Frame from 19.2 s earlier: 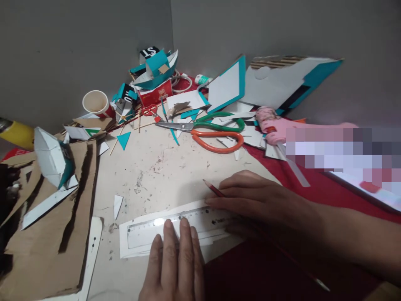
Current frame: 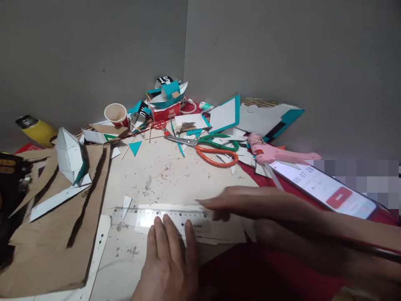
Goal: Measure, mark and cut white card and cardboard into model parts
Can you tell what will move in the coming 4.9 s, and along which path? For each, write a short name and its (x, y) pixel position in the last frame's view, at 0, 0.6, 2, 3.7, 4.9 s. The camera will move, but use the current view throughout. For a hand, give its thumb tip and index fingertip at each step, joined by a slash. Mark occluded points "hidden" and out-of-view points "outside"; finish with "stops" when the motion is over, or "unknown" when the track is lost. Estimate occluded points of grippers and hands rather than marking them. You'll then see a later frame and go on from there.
red pencil: hidden (176, 188) (174, 189) (235, 228) outside
clear plastic ruler: (160, 218) (149, 220) (149, 219) (156, 234) outside
white card strip: (195, 226) (195, 226) (195, 226) (195, 226) (189, 244)
left hand: (188, 275)/(188, 223) (214, 281)/(188, 222) (194, 273)/(188, 222) (197, 273)/(190, 240) (178, 230)/(185, 238)

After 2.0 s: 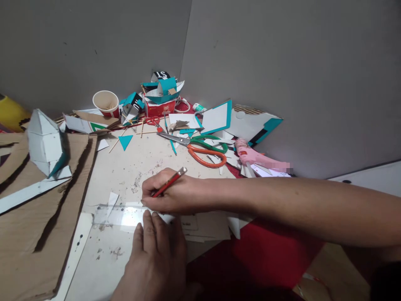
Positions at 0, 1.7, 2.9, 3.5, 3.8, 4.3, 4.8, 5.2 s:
red pencil: (166, 186) (222, 225) outside (253, 200) (258, 212) (269, 212) (243, 195) (173, 187)
clear plastic ruler: (136, 217) (143, 234) outside stops
white card strip: (183, 224) (183, 224) (183, 243) (191, 267) (192, 271) (189, 250) (174, 202) (104, 164)
left hand: (179, 271)/(177, 220) (182, 272)/(177, 239) (175, 229)/(178, 237) (180, 231)/(163, 246) (179, 226)/(164, 246) (178, 220)/(166, 239) (185, 236)/(186, 228) (134, 181)/(128, 175)
right hand: (151, 203)/(155, 208) (201, 234)/(187, 202) (207, 286)/(181, 259) (191, 173)/(180, 184) (196, 175)/(183, 200) (205, 172)/(194, 199) (203, 165)/(188, 180) (178, 187)/(164, 164)

